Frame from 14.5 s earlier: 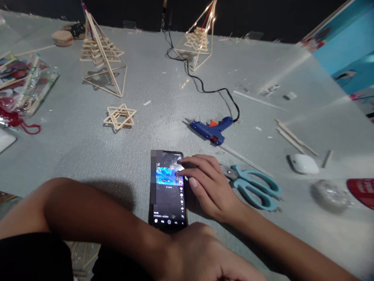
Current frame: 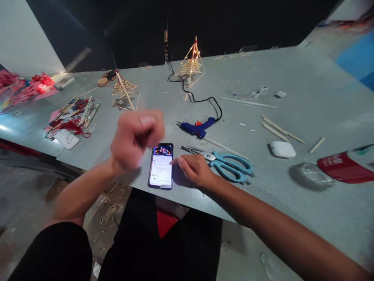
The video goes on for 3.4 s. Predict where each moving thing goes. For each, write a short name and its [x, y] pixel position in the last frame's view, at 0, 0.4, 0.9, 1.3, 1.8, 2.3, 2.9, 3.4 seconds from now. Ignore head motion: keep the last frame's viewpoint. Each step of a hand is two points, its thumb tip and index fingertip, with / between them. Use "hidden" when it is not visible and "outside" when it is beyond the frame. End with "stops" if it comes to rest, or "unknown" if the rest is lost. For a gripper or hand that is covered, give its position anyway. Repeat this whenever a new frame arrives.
left hand: [156, 110]/[147, 147] [146, 106]/[146, 117] [153, 113]/[153, 124] [154, 114]/[154, 124] stops
right hand: [179, 160]/[172, 166] [180, 157]/[172, 163] [179, 159]/[170, 159] [177, 158]/[171, 154] [176, 158]/[171, 154] [172, 177]/[163, 172] [175, 170]/[166, 166] [171, 177]/[161, 173]

